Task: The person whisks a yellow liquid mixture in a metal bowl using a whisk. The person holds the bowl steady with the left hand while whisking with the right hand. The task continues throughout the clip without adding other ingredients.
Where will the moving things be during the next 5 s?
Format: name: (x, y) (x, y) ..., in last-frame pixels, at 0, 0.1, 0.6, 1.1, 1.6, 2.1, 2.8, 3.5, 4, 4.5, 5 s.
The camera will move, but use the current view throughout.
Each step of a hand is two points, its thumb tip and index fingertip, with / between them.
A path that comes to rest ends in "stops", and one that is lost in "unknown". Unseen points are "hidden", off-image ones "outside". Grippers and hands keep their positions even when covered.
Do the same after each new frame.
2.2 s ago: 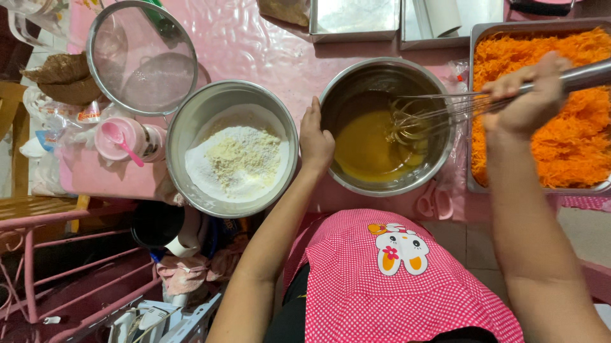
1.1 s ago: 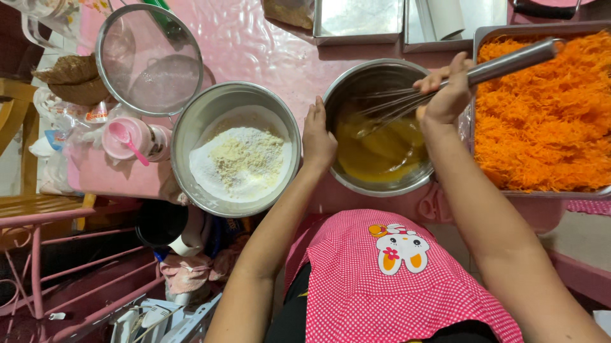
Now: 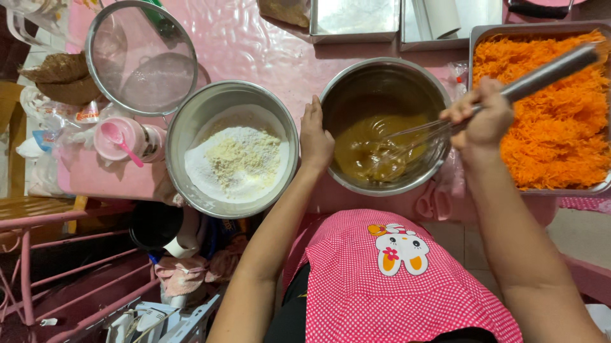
large steel balloon whisk: (463, 118) (483, 119) (517, 112) (477, 102) (451, 116) (430, 100) (436, 94) (463, 98) (481, 121) (505, 98) (424, 119)
right hand: (482, 80)/(480, 97) (526, 71)/(518, 92) (592, 69)/(577, 89) (517, 72)/(506, 85) (459, 84)/(460, 100) (455, 68)/(443, 85) (469, 60)/(452, 77) (492, 65)/(478, 85) (518, 78)/(514, 99) (572, 58)/(543, 81) (426, 93)/(426, 109)

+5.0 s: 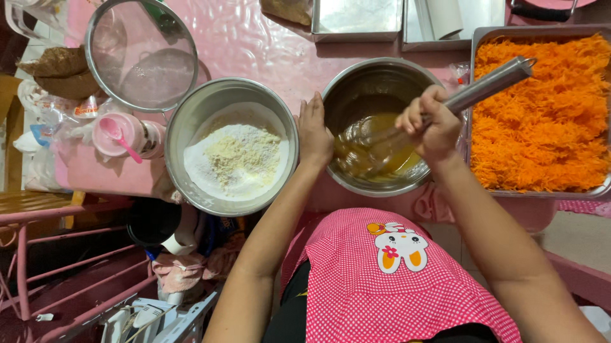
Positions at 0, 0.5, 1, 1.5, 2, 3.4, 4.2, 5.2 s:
large steel balloon whisk: (425, 120) (463, 88) (473, 117) (436, 126) (486, 120) (452, 131) (445, 139) (515, 133)
left hand: (320, 127)/(319, 94) (318, 127)/(318, 94) (320, 128)/(321, 93) (321, 128)/(318, 91) (328, 136)/(333, 94) (324, 138)/(317, 104) stops
right hand: (427, 94)/(427, 110) (498, 55)/(486, 72) (492, 78)/(493, 96) (442, 97)/(442, 115) (539, 93)/(524, 111) (449, 107)/(449, 122) (455, 112)/(454, 128) (600, 100)/(562, 121)

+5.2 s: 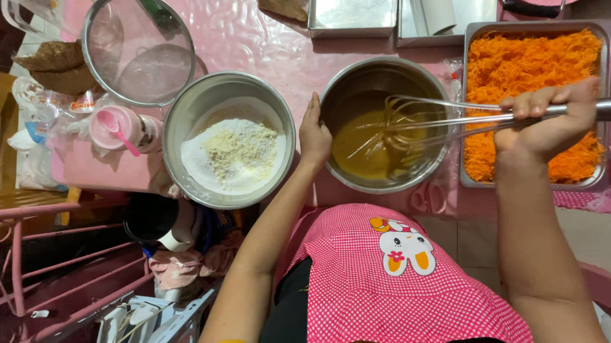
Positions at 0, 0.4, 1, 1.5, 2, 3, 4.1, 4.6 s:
large steel balloon whisk: (509, 118) (429, 104) (454, 93) (463, 111) (425, 109) (487, 116) (474, 94) (425, 114)
right hand: (591, 82)/(554, 106) (456, 73)/(440, 94) (486, 66)/(469, 86) (474, 80)/(480, 93) (443, 76)/(436, 93) (537, 77)/(523, 98) (515, 59)/(503, 74) (426, 83)/(430, 103)

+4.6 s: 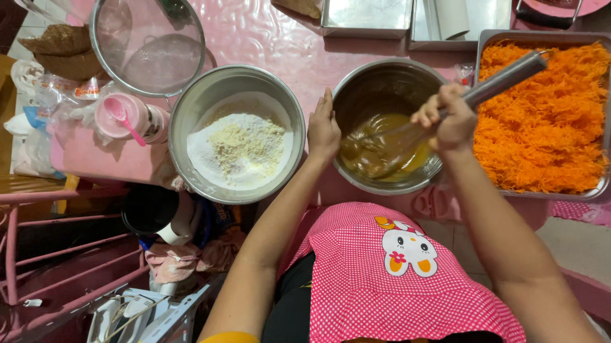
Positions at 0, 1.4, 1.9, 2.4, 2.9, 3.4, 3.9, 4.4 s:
large steel balloon whisk: (439, 117) (448, 83) (478, 114) (442, 122) (532, 115) (443, 123) (471, 100) (498, 110)
right hand: (441, 86)/(444, 106) (480, 49)/(464, 67) (494, 79)/(494, 95) (460, 91)/(459, 107) outside/(585, 104) (463, 96)/(456, 113) (506, 74)/(486, 88) (525, 78)/(520, 95)

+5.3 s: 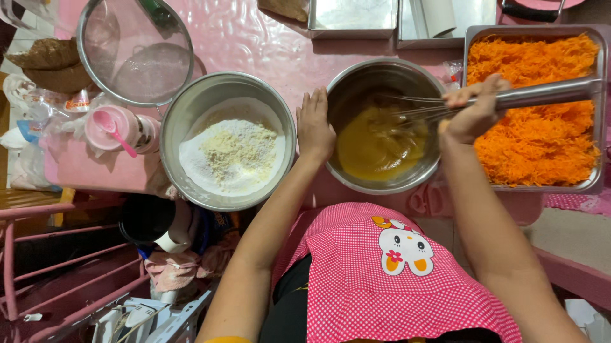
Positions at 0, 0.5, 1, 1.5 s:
large steel balloon whisk: (466, 104) (471, 129) (521, 115) (440, 122)
right hand: (500, 78)/(481, 94) (489, 97)/(490, 112) (597, 80)/(570, 99) (449, 94)/(449, 109)

